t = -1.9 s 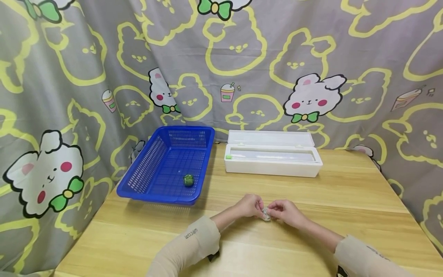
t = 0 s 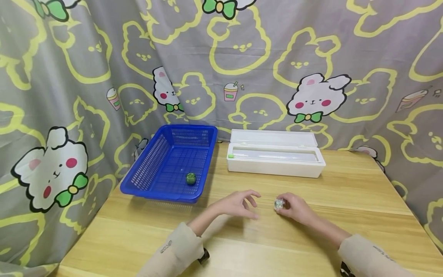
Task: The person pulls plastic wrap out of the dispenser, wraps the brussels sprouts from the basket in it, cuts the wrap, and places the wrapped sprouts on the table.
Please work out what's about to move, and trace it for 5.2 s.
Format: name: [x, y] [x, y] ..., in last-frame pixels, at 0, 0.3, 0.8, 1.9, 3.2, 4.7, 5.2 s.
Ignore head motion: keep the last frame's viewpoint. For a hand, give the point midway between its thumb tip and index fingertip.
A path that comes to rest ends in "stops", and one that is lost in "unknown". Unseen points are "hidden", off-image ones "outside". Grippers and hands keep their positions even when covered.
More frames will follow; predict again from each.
brussels sprout wrapped in plastic: [279, 204] [294, 199] [321, 193] [332, 187] stops
left hand: [260, 208] [251, 203] [240, 199] [237, 169] [236, 156] [241, 154] [240, 152]
right hand: [278, 207] [293, 201] [320, 195] [333, 189] [332, 164] [314, 159] [315, 152]

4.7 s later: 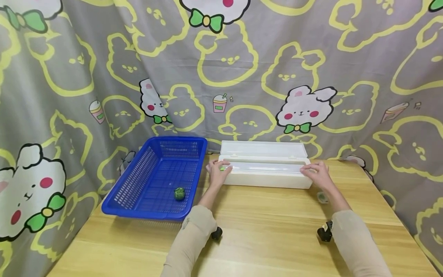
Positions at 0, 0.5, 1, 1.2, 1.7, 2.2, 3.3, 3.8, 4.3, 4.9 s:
clear plastic wrap sheet: [266, 168] [266, 165] [265, 163] [265, 164] [264, 162] [264, 162] [266, 158] [267, 156] stops
left hand: [231, 166] [231, 164] [231, 159] [234, 160] [228, 159] [226, 156] [227, 147] [226, 144] [226, 141] [226, 140]
right hand: [304, 170] [305, 163] [302, 159] [301, 160] [302, 159] [304, 158] [309, 152] [312, 150] [314, 148] [314, 146]

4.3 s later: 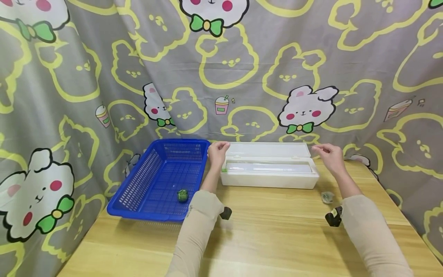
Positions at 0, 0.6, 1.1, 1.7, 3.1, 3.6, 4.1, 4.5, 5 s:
clear plastic wrap sheet: [269, 155] [270, 154] [270, 153] [271, 151] [272, 147] [272, 146] stops
left hand: [229, 143] [228, 141] [228, 140] [227, 137] [227, 129] [227, 125] [228, 122] stops
right hand: [316, 148] [316, 145] [318, 142] [319, 140] [325, 131] [328, 126] [331, 124] [334, 121] [337, 121]

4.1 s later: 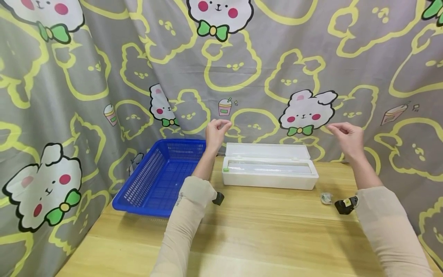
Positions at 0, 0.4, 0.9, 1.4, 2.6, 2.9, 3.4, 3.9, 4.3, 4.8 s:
clear plastic wrap sheet: [273, 145] [274, 144] [275, 144] [276, 144] [278, 151] [279, 151] [279, 155] [281, 170] [280, 186] [280, 201]
left hand: [231, 123] [231, 121] [231, 120] [229, 123] [227, 135] [227, 133] [226, 139] [224, 165] [222, 194] [223, 222]
right hand: [330, 126] [332, 124] [336, 123] [340, 125] [351, 143] [354, 141] [359, 148] [365, 186] [365, 214] [361, 236]

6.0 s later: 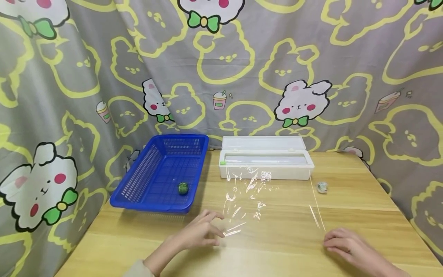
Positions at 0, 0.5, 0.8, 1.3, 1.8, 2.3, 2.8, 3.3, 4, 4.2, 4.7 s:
left hand: [222, 244] [223, 247] [224, 236] [231, 233] [232, 229] [228, 227] [226, 223] [214, 203] [183, 180] [184, 182] [182, 184]
right hand: [326, 252] [323, 255] [326, 254] [316, 239] [314, 232] stops

